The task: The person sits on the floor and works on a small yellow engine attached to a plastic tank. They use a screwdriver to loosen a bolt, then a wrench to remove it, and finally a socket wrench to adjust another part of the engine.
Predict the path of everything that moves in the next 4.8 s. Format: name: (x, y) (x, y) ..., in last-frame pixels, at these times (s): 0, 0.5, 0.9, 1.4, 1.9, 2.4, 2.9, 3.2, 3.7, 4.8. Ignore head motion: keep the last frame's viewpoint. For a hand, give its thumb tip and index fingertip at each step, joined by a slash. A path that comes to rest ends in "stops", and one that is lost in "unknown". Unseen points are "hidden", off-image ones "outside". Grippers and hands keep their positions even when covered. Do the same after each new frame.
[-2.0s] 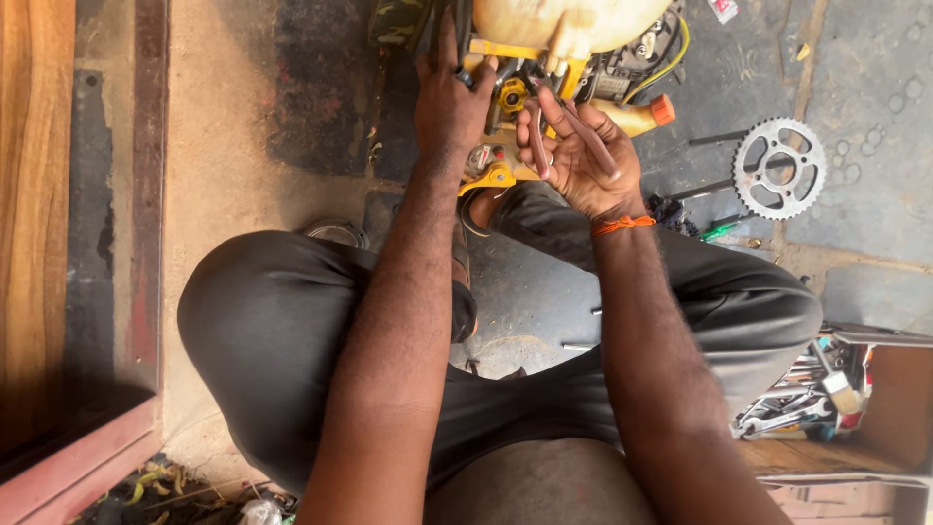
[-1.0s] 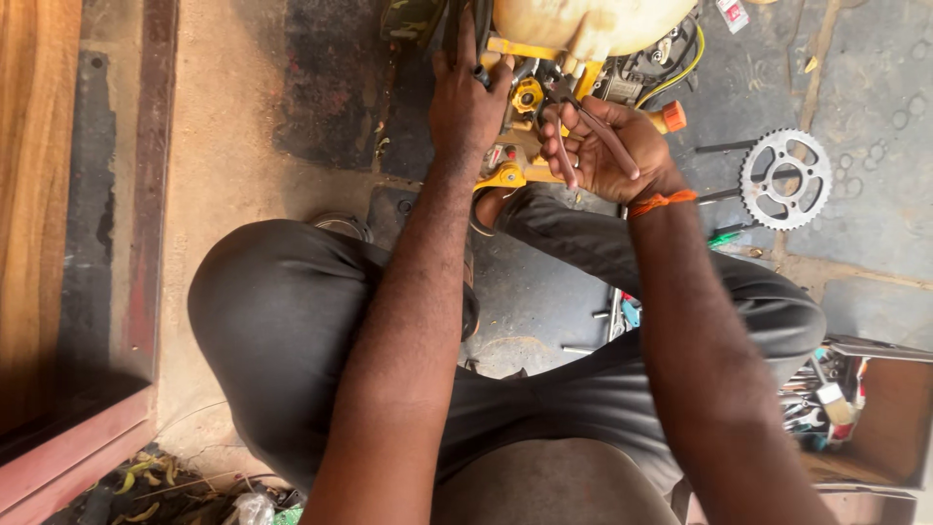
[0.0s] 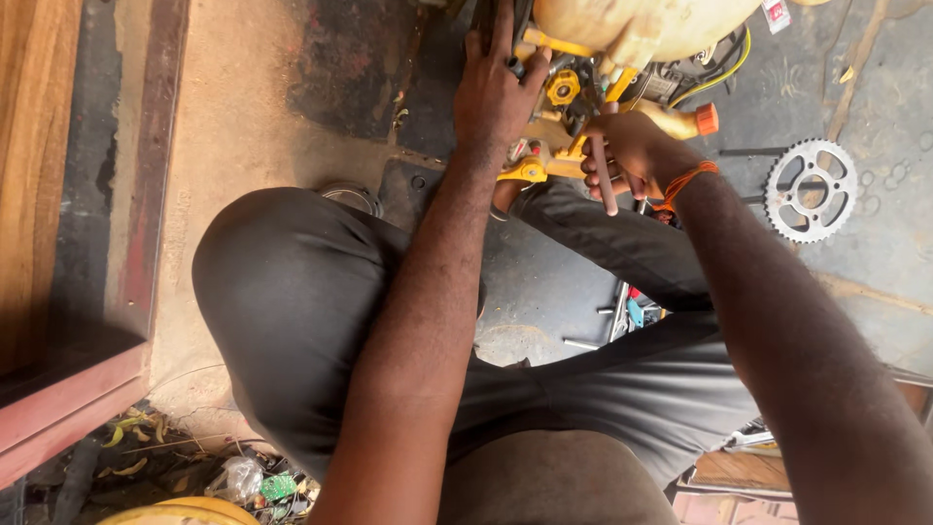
pliers with reddish handles: (601, 139) (590, 124) (576, 120) (574, 111) (574, 127) (573, 169) (552, 228) (538, 259) hidden hidden
left hand: (550, 47)/outside (544, 54)/outside (540, 56)/outside (537, 61)/outside (541, 65)/outside (541, 68)/outside (533, 67)/outside stops
right hand: (591, 124)/(591, 151) (582, 137)/(580, 152) (567, 137)/(573, 131) (566, 145)/(568, 143) (570, 132)/(578, 148) (558, 165)/(551, 173) (541, 226)/(518, 217) (525, 280)/(534, 263) (508, 259)/(513, 240) (813, 285)/(818, 269)

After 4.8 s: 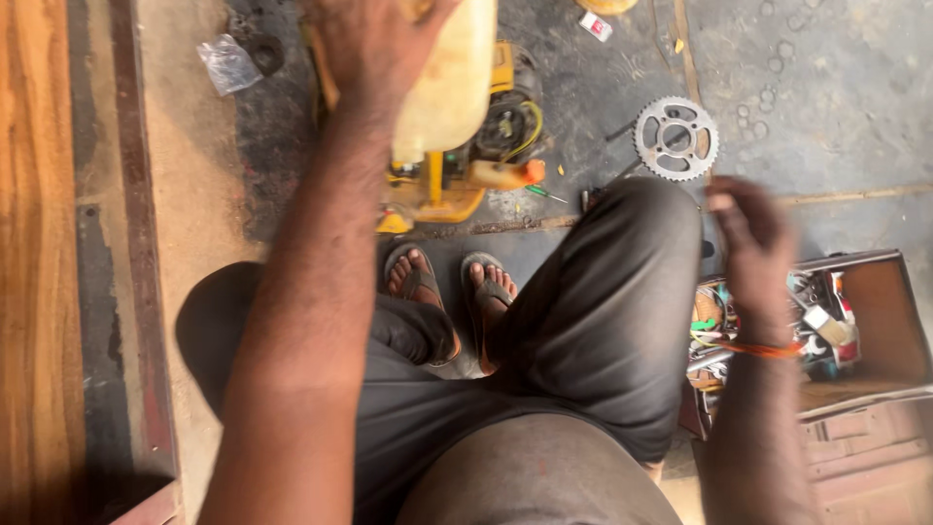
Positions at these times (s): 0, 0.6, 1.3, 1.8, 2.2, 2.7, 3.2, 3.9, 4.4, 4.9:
yellow sprayer engine with plastic tank: hidden (387, 96) (386, 111) (386, 111) (394, 110) (419, 111) (425, 93) (426, 139) (406, 138) (402, 145)
right hand: (719, 202)/(720, 189) (613, 245)/(605, 246) (574, 306)/(579, 317) (731, 219)/(699, 235) (570, 122)/(535, 147) (519, 172)/(486, 198) (508, 166)/(480, 191) (557, 193)/(535, 235) (505, 121)/(514, 98) (467, 110)/(479, 95)

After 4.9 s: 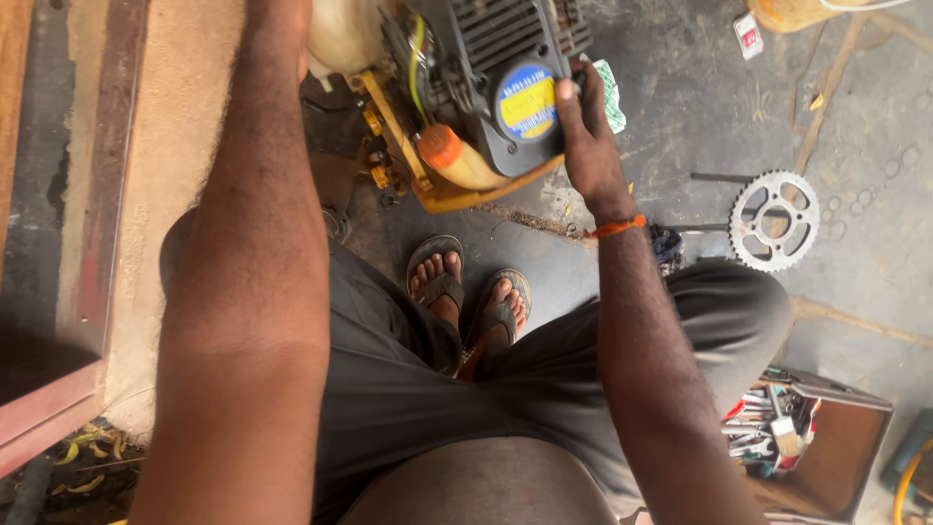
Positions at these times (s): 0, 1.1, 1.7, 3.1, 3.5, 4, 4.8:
yellow sprayer engine with plastic tank: (466, 73) (459, 42) (472, 50) stops
long T-handle socket wrench: (621, 274) (621, 274) (621, 274) (621, 274) (610, 291) (606, 276) (610, 283)
right hand: (565, 88)/(581, 61) (567, 150)/(571, 121) (578, 152)/(590, 135) (506, 334)/(504, 327) (551, 332)/(555, 332) (570, 321)/(575, 317) (811, 378)/(768, 365)

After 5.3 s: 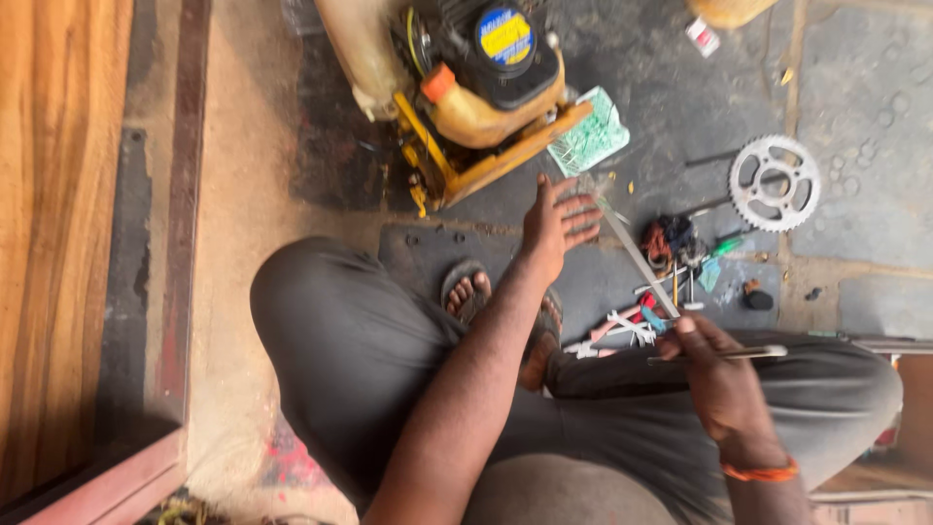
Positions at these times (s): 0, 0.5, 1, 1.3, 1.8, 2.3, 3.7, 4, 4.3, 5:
long T-handle socket wrench: (639, 260) (545, 259) (537, 255) (533, 239) (546, 235) (549, 236) (543, 243) (548, 240) (542, 242) (551, 258)
left hand: (542, 181)/(571, 184) (507, 192)/(519, 196) (502, 179)/(510, 183) (509, 177)/(521, 188) (535, 211)/(560, 224) (521, 194)/(563, 213) (500, 192)/(545, 197) (503, 187)/(549, 191) (512, 182)/(541, 198) (526, 212)/(558, 228)
right hand: (683, 320)/(665, 333) (583, 334)/(572, 329) (564, 325)/(557, 329) (559, 311)/(571, 309) (610, 309)/(614, 297) (610, 329)/(615, 310) (596, 364)/(609, 358) (595, 365)/(590, 343) (602, 368)/(587, 334) (584, 321)/(598, 302)

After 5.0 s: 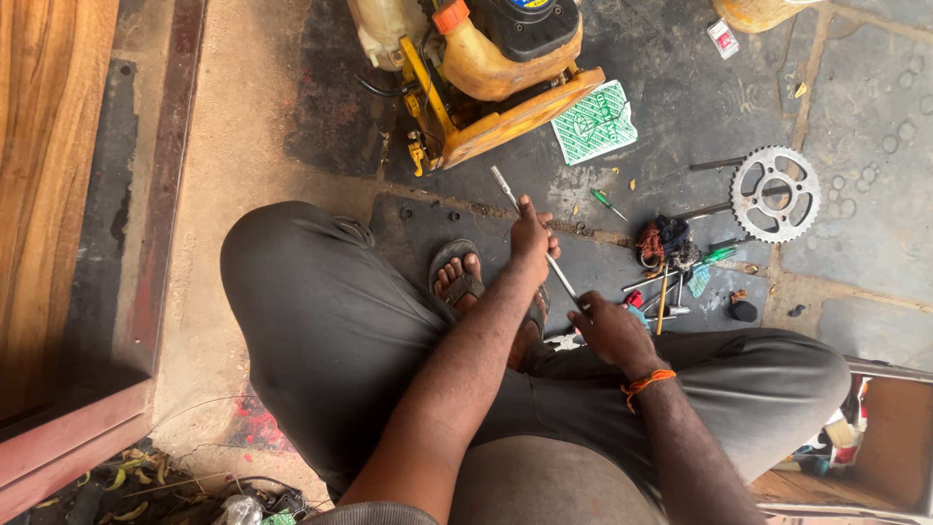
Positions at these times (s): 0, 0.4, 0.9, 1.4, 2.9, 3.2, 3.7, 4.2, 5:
long T-handle socket wrench: (544, 248) (552, 245) (547, 228) (543, 227) (544, 223) (526, 223) (533, 222) (539, 220) (541, 216)
left hand: (524, 199)/(554, 219) (539, 194)/(552, 206) (538, 203)/(541, 200) (539, 203)/(540, 200) (556, 223)/(563, 231) (543, 224)/(550, 233) (544, 226)/(553, 227) (550, 228)/(556, 232) (552, 213)/(559, 222)
right hand: (569, 314)/(585, 297) (586, 293)/(570, 294) (572, 271)/(557, 274) (570, 267)/(552, 274) (569, 285)/(577, 279) (561, 300)/(561, 284) (551, 283)/(550, 281) (568, 269)/(555, 281) (593, 287)/(595, 276)

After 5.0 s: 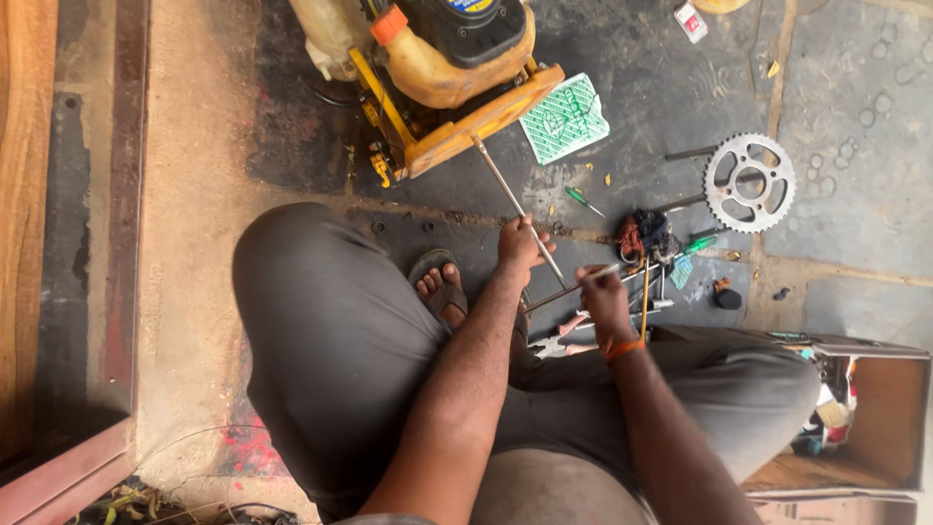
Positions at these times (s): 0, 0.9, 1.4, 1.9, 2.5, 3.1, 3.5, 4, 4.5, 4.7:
long T-handle socket wrench: (522, 214) (522, 218) (523, 217) (527, 210) (531, 213) (522, 216) (523, 219) (523, 217) (538, 231) (554, 239)
left hand: (533, 210)/(542, 218) (550, 223)/(558, 242) (548, 223)/(555, 240) (543, 207)/(556, 224) (533, 194)/(550, 210) (517, 186)/(540, 199) (509, 184)/(525, 187) (483, 163)/(489, 155) (475, 145)/(487, 146) (474, 143)/(486, 142)
right hand: (579, 283)/(580, 271) (550, 310)/(543, 287) (560, 315)/(560, 274) (558, 327)/(564, 281) (569, 309)/(587, 271) (562, 337)/(558, 294) (604, 277)/(613, 275) (543, 264)/(549, 260) (572, 283)/(577, 286) (585, 293)/(590, 294)

